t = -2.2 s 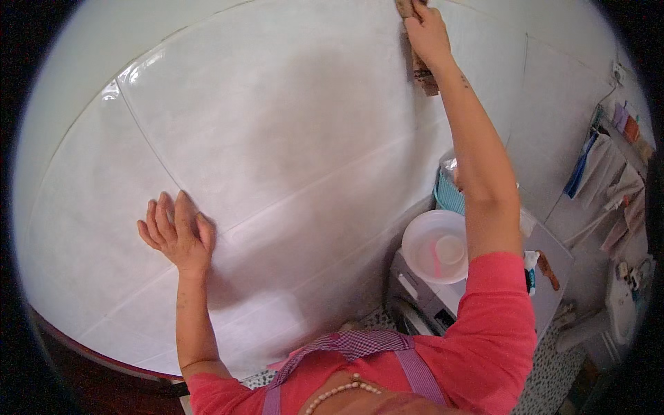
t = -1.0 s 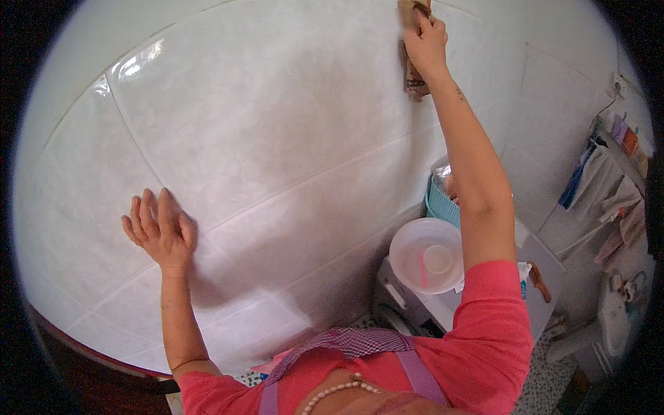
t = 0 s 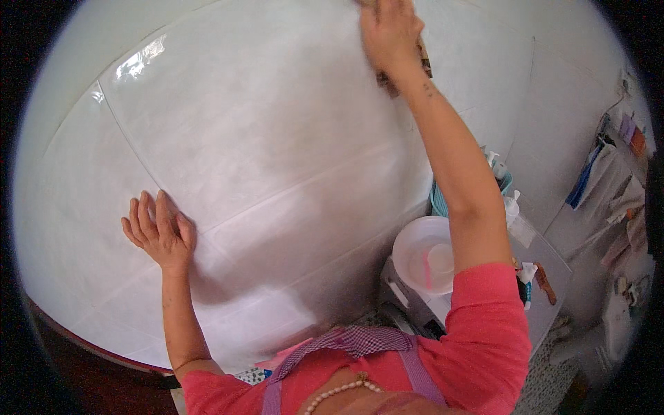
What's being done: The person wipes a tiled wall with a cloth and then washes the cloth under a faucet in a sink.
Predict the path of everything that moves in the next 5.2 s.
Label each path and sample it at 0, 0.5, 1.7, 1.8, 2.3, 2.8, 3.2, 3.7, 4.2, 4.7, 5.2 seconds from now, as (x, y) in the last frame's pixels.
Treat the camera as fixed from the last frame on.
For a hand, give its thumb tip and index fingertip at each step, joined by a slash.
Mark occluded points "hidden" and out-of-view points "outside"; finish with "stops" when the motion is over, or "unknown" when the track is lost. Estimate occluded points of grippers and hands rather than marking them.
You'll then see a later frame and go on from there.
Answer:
brown patterned cloth: (396, 44) (446, 43) (444, 50) (436, 52) (438, 53) (429, 48) (424, 52) (418, 59) (405, 112) (414, 117) (406, 90)
right hand: outside (437, 9)/outside (451, 14)/(455, 11) (432, 8)/(438, 2) (433, 9)/(446, 1) (436, 1)/outside (409, 12)/(419, 0) (403, 15)/(413, 1) (421, 89)/(408, 75) (432, 89)/(417, 82) (415, 70)/(408, 51)

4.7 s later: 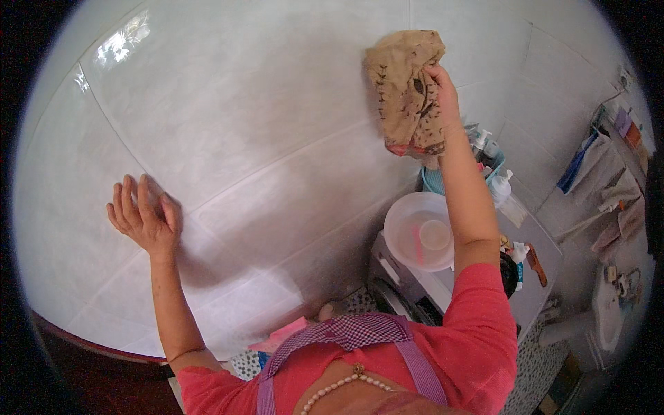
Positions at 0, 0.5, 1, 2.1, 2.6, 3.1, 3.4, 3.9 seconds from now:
brown patterned cloth: (407, 91) (399, 64) (399, 43) (435, 27) (436, 25) (446, 21) (439, 18) (411, 24)
left hand: (155, 191)/(141, 172) (152, 192)/(139, 173) (152, 190)/(137, 172) (148, 202)/(136, 180) stops
right hand: (426, 64)/(410, 56) (409, 44)/(402, 26) (388, 73)/(392, 51) outside outside outside outside outside

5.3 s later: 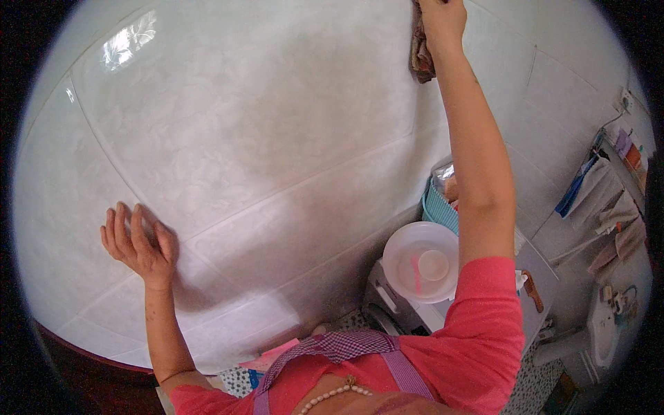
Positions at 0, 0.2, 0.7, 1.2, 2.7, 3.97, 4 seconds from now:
brown patterned cloth: (420, 47) (421, 41) (426, 40) (428, 41) (418, 44) (461, 48) (457, 46)
left hand: (148, 219)/(134, 200) (148, 220)/(134, 201) (149, 219)/(135, 202) (149, 219)/(136, 201) (150, 219)/(135, 203) (144, 233)/(126, 215) (144, 234)/(125, 216)
right hand: outside outside outside outside outside outside/(464, 5) outside/(458, 2)

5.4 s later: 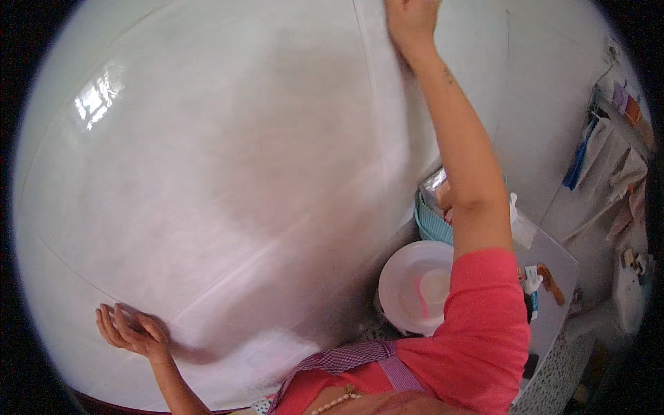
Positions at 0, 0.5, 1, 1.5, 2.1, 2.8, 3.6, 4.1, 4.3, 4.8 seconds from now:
brown patterned cloth: hidden (442, 93) (293, 252) (208, 195) (232, 228) (237, 331) (322, 304) (317, 262) (251, 201) (211, 204)
left hand: (131, 313)/(109, 302) (128, 307)/(109, 296) (131, 300)/(114, 290) (141, 299)/(131, 290) (115, 342)/(99, 336) (104, 338)/(92, 333) (104, 343)/(96, 336) (102, 336)/(96, 328) (103, 338)/(96, 322) (159, 329)/(143, 316)
right hand: outside (439, 74)/(448, 69) (292, 265)/(281, 259) (208, 209)/(188, 173) (191, 186)/(181, 148) (250, 336)/(234, 339) (336, 288)/(346, 288) (306, 250)/(320, 237) (219, 238)/(228, 206) (206, 253)/(205, 212)

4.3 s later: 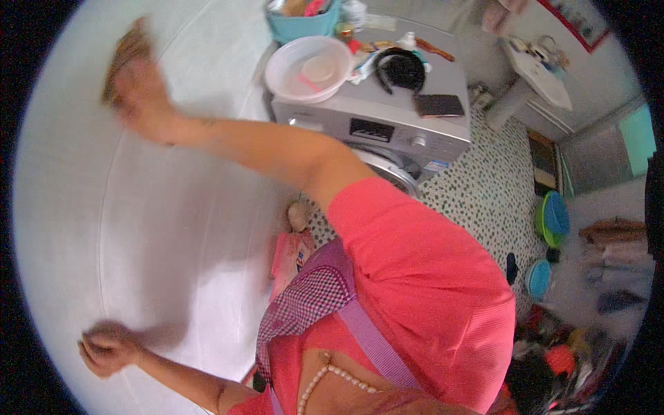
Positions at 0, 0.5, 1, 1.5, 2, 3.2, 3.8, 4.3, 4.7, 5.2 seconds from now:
brown patterned cloth: (129, 64) (101, 96) (221, 19) outside outside outside outside outside outside (108, 132)
left hand: (87, 335)/(78, 331) (103, 243)/(85, 241) (110, 158)/(94, 151) (109, 159)/(92, 153) (109, 177)/(91, 170) (109, 173)/(94, 164) (108, 174)/(96, 162) (118, 183)/(107, 171) (136, 139)/(125, 130) (239, 322)/(272, 281)
right hand: (115, 115)/(114, 81) (111, 142)/(98, 109) (190, 28)/(206, 8) outside outside outside unknown

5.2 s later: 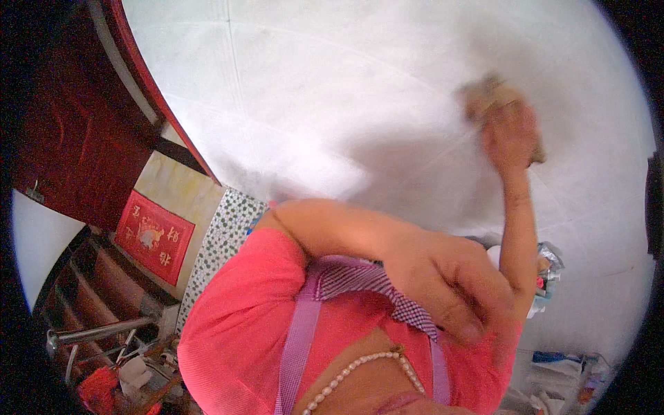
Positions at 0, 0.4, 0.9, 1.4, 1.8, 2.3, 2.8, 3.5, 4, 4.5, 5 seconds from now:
brown patterned cloth: (500, 109) (405, 79) outside (393, 130) (622, 137) (398, 178) (547, 226) (509, 234) (391, 209) (443, 222) (460, 125)
left hand: (468, 343)/(474, 355) (414, 407)/outside (377, 414)/outside (424, 102)/(443, 112) (466, 46)/(474, 11) (461, 54)/(474, 27) (455, 55)/(464, 22) (454, 52)/(462, 23) (459, 56)/(468, 27) (451, 52)/(461, 27) (452, 53)/(464, 28)
right hand: (492, 121)/(499, 105) (403, 96)/(401, 78) outside (375, 113)/(366, 101) (604, 125)/(620, 120) (394, 184)/(395, 172) (546, 211)/(557, 215) (506, 224)/(510, 226) (412, 209)/(413, 213) (465, 212)/(467, 213) (436, 138)/(443, 120)

